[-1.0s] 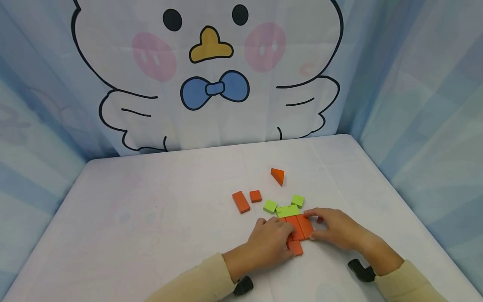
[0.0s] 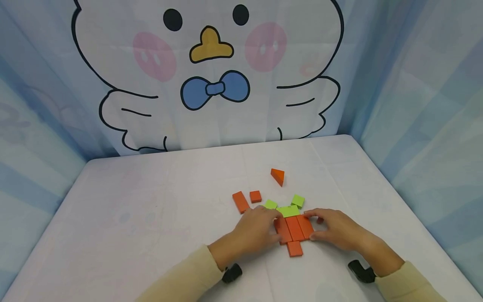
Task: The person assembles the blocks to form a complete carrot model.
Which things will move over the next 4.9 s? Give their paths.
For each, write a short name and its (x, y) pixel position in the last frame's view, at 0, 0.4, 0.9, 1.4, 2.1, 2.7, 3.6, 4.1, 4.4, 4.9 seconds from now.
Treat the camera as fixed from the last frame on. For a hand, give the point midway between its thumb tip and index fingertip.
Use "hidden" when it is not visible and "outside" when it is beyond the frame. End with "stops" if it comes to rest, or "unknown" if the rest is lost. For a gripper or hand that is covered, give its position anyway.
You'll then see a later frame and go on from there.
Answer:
orange square block: (255, 196) (256, 197) (258, 202) (256, 204) (255, 207) (275, 223) (307, 244) (310, 246) stops
left hand: (282, 226) (259, 198) (259, 200) (259, 201) (256, 204) (277, 221) (308, 242) (310, 245) (307, 242) (295, 240)

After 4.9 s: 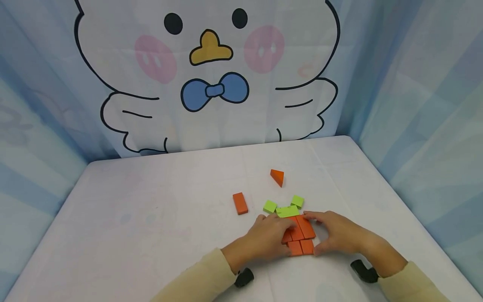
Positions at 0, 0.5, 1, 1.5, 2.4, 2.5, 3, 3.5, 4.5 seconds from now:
orange rectangular block: (240, 203) (240, 203) (240, 203) (240, 203) (240, 203) (241, 203) (240, 207) (241, 214) (293, 252)
left hand: (295, 239) (295, 240) (294, 239) (289, 232) (240, 198) (241, 198) (242, 202) (242, 211) (289, 248)

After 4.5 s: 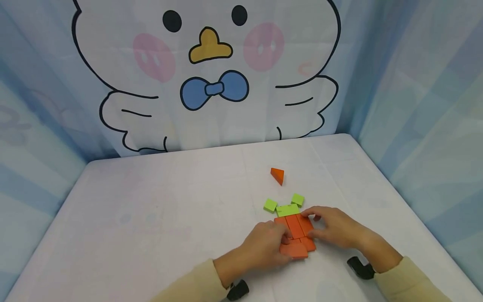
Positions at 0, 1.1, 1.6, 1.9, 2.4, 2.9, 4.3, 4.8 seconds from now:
orange rectangular block: (294, 251) (306, 258) stops
left hand: (290, 247) (304, 255) (286, 225) stops
right hand: (303, 224) (304, 223) (303, 229) (304, 233) (304, 239) (304, 238) (305, 222) (295, 181)

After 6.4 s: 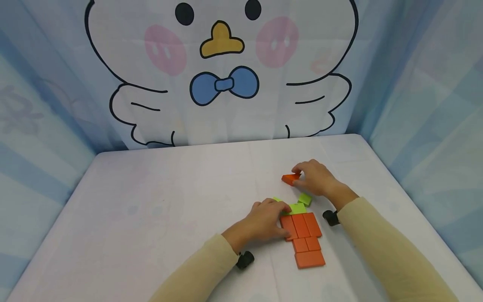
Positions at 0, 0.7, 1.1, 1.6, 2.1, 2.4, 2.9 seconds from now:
orange triangular block: (291, 179) (296, 179) (302, 180) (315, 223) (316, 263) (314, 270) (313, 271)
right hand: (293, 177) (298, 176) (304, 181) (314, 224) (315, 263) (314, 272) (312, 272)

